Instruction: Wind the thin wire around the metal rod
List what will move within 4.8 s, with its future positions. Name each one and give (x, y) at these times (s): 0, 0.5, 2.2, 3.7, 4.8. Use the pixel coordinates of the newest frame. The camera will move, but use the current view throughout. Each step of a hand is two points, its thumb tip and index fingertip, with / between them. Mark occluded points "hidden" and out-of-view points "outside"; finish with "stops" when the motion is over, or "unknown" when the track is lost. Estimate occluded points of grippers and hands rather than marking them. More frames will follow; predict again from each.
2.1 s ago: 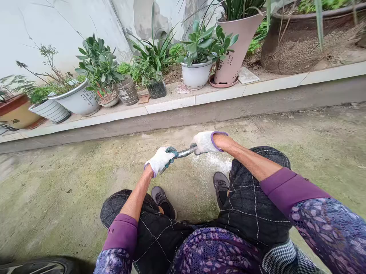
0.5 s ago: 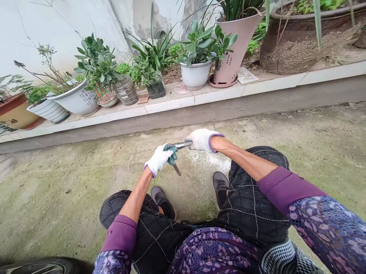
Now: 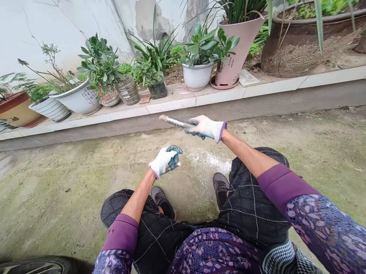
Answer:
metal rod with thick wire coil: (183, 125) (190, 153) (187, 147) (180, 128) (182, 123)
mostly bare metal rod: (177, 162) (169, 167) (167, 168) (171, 163) (160, 159)
thin wire: (176, 131) (177, 157) (179, 150) (172, 132) (170, 125)
left hand: (178, 153)/(180, 152) (173, 152)/(175, 153) (177, 154)/(177, 154) (173, 149)/(174, 148) (166, 142)/(168, 141)
right hand: (186, 133)/(185, 131) (196, 155)/(196, 153) (191, 151)/(191, 149) (182, 138)/(180, 135) (184, 133)/(180, 131)

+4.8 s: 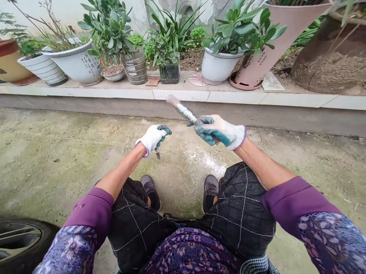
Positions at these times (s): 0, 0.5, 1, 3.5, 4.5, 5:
metal rod with thick wire coil: (192, 117) (191, 134) (183, 129) (153, 114) (142, 127) (165, 142)
mostly bare metal rod: (157, 151) (161, 149) (163, 145) (170, 134) (233, 124) (257, 136)
thin wire: (177, 116) (180, 134) (175, 127) (163, 109) (184, 116) (210, 126)
left hand: (168, 134)/(170, 133) (176, 138)/(176, 138) (174, 131)/(173, 132) (161, 105)/(161, 111) (152, 121)/(148, 123) (172, 143)/(170, 144)
right hand: (193, 131)/(187, 126) (199, 142)/(199, 141) (188, 139)/(184, 138) (164, 132)/(168, 129) (223, 94)/(221, 111) (250, 103)/(251, 117)

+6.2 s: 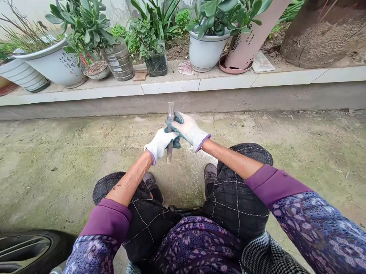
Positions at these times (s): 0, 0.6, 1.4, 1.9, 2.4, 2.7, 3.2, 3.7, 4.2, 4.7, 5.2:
mostly bare metal rod: (170, 132) (159, 134) (163, 149) (157, 146) (158, 139) (153, 139) (163, 147) (153, 138) (164, 149) (152, 138) (163, 146)
thin wire: (171, 118) (171, 124) (179, 140) (173, 139) (171, 131) (168, 131) (178, 142) (168, 132) (179, 143) (167, 132) (178, 142)
left hand: (183, 134)/(178, 134) (170, 132)/(172, 132) (170, 152)/(167, 148) (163, 146)/(162, 144) (167, 140)/(165, 139) (160, 137)/(159, 136) (166, 150)/(168, 147) (159, 137)/(158, 137) (167, 151)/(168, 149) (158, 139)/(158, 138) (166, 147)/(168, 146)
right hand: (167, 122)/(169, 121) (176, 129)/(175, 130) (178, 133)/(175, 136) (176, 143)/(176, 147) (177, 137)/(175, 140) (173, 143)/(173, 147) (180, 135)/(176, 137) (170, 146)/(171, 150) (180, 135)/(177, 136) (172, 146)/(173, 150) (179, 134)/(177, 137)

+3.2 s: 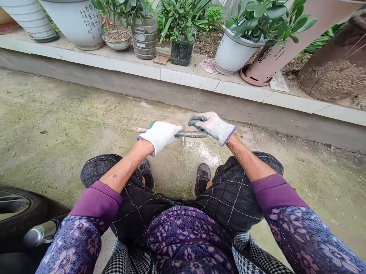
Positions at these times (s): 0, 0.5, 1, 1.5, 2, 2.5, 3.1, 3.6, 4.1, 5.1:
mostly bare metal rod: (173, 133) (165, 122) (172, 136) (164, 122) (172, 132) (173, 129) (168, 130) (172, 131) (161, 124) hidden
thin wire: (189, 132) (182, 119) (189, 133) (181, 119) (188, 132) (188, 126) (185, 131) (187, 130) (180, 124) (180, 124)
left hand: (176, 136)/(177, 134) (172, 123)/(169, 122) (175, 138)/(175, 137) (170, 124)/(168, 124) (175, 134)/(176, 134) (180, 133)/(178, 133) (172, 134)/(171, 133) (175, 135)/(174, 135) (170, 126)/(167, 127) unknown
right hand: (193, 125)/(188, 127) (183, 133)/(181, 137) (194, 125)/(188, 126) (183, 134)/(182, 138) (193, 124)/(188, 126) (189, 124)/(186, 125) (190, 130)/(187, 133) (189, 126)/(186, 127) (186, 136)/(183, 140) (185, 132)/(185, 137)

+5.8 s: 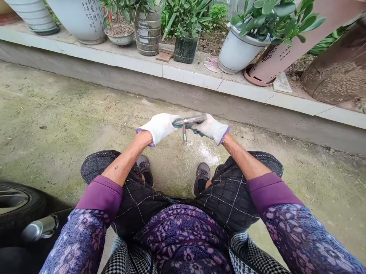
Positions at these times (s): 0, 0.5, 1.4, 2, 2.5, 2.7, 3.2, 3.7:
mostly bare metal rod: (172, 124) (168, 127) (166, 122) (172, 128) (167, 122) (164, 122) (170, 126) (165, 121)
thin wire: (189, 121) (185, 128) (184, 120) (188, 125) (185, 119) (184, 120) (187, 125) (185, 118)
left hand: (180, 127)/(177, 127) (174, 130)/(172, 129) (173, 123)/(171, 124) (179, 132)/(177, 134) (172, 123)/(171, 124) (167, 123)/(168, 123) (175, 128)/(175, 128) (169, 121)/(170, 123)

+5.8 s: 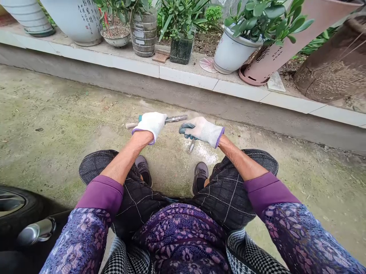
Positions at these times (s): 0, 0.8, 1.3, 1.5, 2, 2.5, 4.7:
thin wire: (177, 121) (183, 127) (178, 120) (178, 125) (184, 122) (181, 129) (182, 132)
right hand: (183, 132)/(181, 135) (187, 121)/(183, 123) (180, 133)/(178, 136) (184, 130)/(182, 132) (183, 126)/(182, 128) (188, 129)/(185, 132) (185, 127)/(181, 130)

